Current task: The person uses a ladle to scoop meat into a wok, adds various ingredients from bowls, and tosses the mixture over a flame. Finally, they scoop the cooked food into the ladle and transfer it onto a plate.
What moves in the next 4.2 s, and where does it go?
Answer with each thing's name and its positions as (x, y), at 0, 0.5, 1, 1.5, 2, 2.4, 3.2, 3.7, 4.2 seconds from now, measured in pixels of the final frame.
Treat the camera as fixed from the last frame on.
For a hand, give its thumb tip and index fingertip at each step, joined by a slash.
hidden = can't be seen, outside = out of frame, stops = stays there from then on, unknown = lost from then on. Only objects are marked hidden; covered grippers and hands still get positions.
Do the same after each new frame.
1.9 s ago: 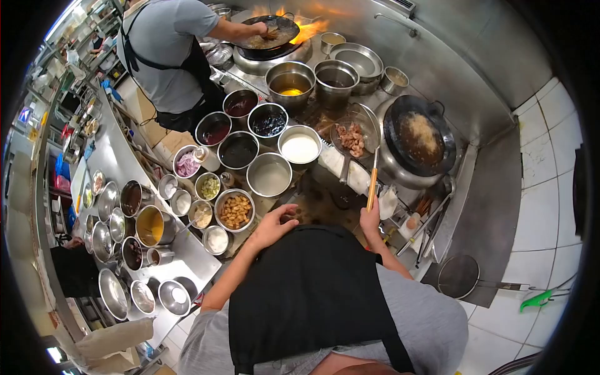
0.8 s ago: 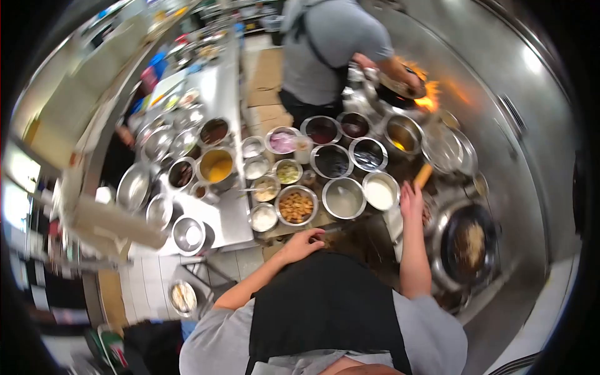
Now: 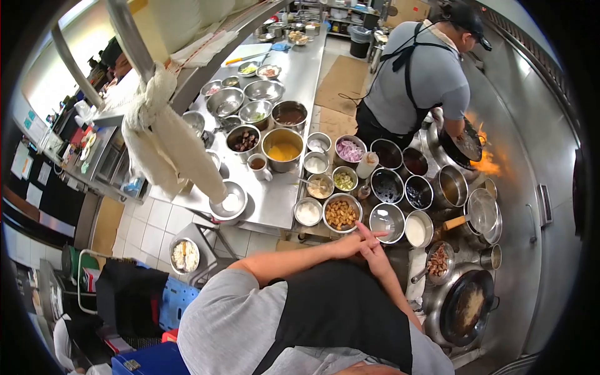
left hand: (377, 243)/(388, 237) (368, 252)/(375, 252) (447, 262)/(460, 255) unknown
right hand: (360, 246)/(359, 226) (355, 256)/(376, 241) (369, 276)/(380, 261) (383, 310)/(393, 295) (388, 321)/(395, 310) (399, 321)/(418, 307) (395, 303)/(401, 289) (386, 301)/(392, 285) (380, 296)/(384, 278)

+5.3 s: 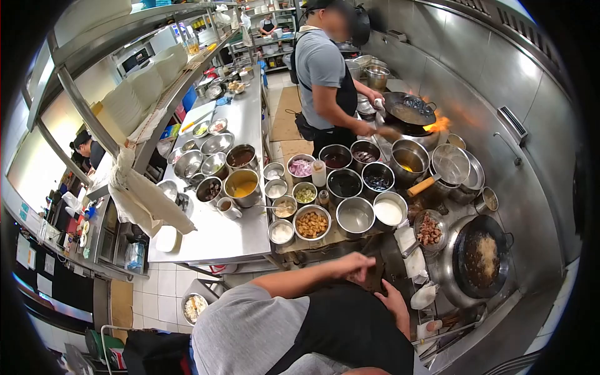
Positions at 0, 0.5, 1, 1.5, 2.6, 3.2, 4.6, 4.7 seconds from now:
left hand: (371, 260)/(365, 272) (340, 212)/(346, 239) (345, 232)/(347, 258) (351, 222)/(355, 250) (321, 175)/(340, 206) (353, 236)/(361, 265) (338, 240)/(346, 229) (333, 240)/(341, 230)
right hand: (375, 294)/(384, 279) (382, 300)/(391, 285) (385, 315)/(392, 300) (388, 305)/(396, 290) (385, 308)/(395, 294) (398, 309)/(405, 294) (365, 275)/(370, 258) (358, 269)/(362, 250)

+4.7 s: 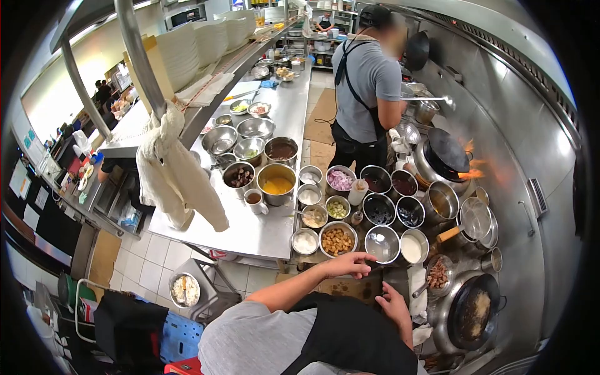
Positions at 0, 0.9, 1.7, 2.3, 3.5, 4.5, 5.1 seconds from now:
right hand: (377, 300)/(385, 283) (381, 338)/(385, 305) (391, 339)/(396, 312) (392, 330)/(388, 308) (376, 309)/(372, 289) (372, 306)/(367, 287) (371, 306)/(367, 287)

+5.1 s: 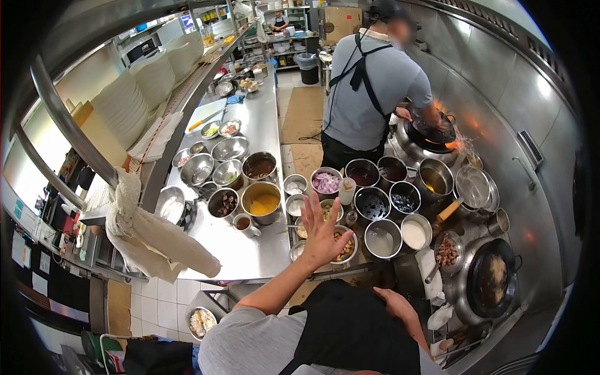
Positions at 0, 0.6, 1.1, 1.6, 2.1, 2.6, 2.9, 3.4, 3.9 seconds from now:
left hand: (350, 233)/(338, 199) (360, 277)/(356, 274) (362, 283)/(362, 277) (362, 285)/(363, 278) (362, 287)/(363, 277) (360, 288)/(362, 278) (362, 290)/(364, 280) (369, 295)/(372, 286) (391, 305)/(394, 295)
right hand: (384, 305)/(376, 287) (388, 305)/(377, 288) (387, 303)/(378, 286) (386, 304)/(378, 286) (386, 304)/(378, 286) (385, 304)/(376, 287) (385, 305)/(377, 288) (390, 311)/(384, 292) (402, 318)/(398, 300)

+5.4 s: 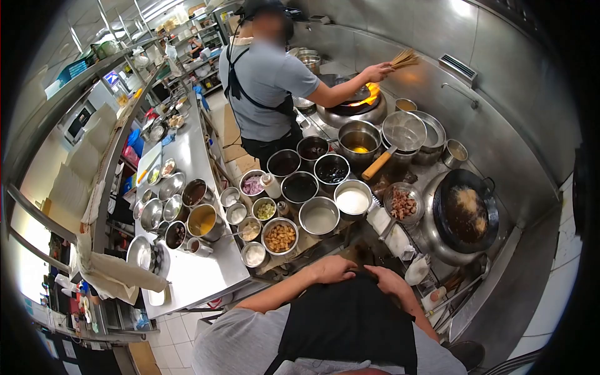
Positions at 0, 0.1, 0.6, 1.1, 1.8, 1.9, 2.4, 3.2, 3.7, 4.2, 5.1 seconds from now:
mesh skimmer with wooden handle: (396, 145) (396, 145) (396, 145) (396, 145) (396, 145) (396, 145) (396, 145) (396, 149) (473, 194) (489, 231) (486, 230)
left hand: (353, 276)/(356, 265) (353, 276)/(357, 267) (351, 277)/(355, 268) (338, 275)/(341, 265) (295, 276)/(298, 263) (297, 276)/(299, 263) (310, 280)/(312, 265) (295, 278)/(296, 264) (311, 271)/(317, 258) (348, 277)/(354, 265) (401, 293)/(407, 279)
right hand: (378, 283)/(365, 265) (378, 283)/(366, 265) (380, 271)/(374, 256) (396, 234)/(392, 237) (395, 232)/(393, 233) (396, 230)/(392, 231) (385, 223)/(385, 224) (385, 161)/(382, 163) (452, 220)/(456, 218) (471, 252)/(474, 249) (471, 284)/(480, 271)

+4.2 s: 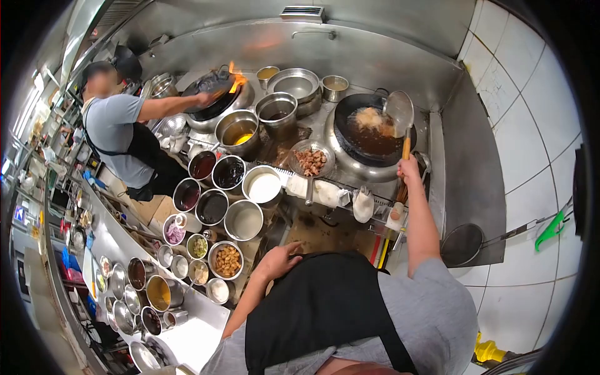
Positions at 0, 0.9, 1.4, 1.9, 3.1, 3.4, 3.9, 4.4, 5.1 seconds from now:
mesh skimmer with wooden handle: (406, 132) (404, 133) (386, 138) (392, 133) (356, 126) (371, 134) (370, 142) (369, 144) (368, 134)
long steel ladle: (419, 189) (419, 189) (419, 189) (419, 189) (429, 175) (420, 160) (410, 156) (412, 156) (413, 135)
left hand: (300, 258)/(299, 243) (358, 239)/(355, 223) (352, 223)/(353, 207) (355, 206)/(358, 198) (349, 161)/(347, 161) (359, 161)/(357, 162) (365, 155)/(365, 159) (370, 154)/(371, 158) (359, 168)/(365, 167)
right hand: (400, 161)/(402, 156) (419, 186)/(420, 171) (407, 192)/(408, 175) (398, 184)/(405, 163) (414, 208)/(426, 198) (417, 191)/(426, 178) (411, 189)/(417, 175) (410, 188)/(417, 176) (411, 184)/(419, 168)

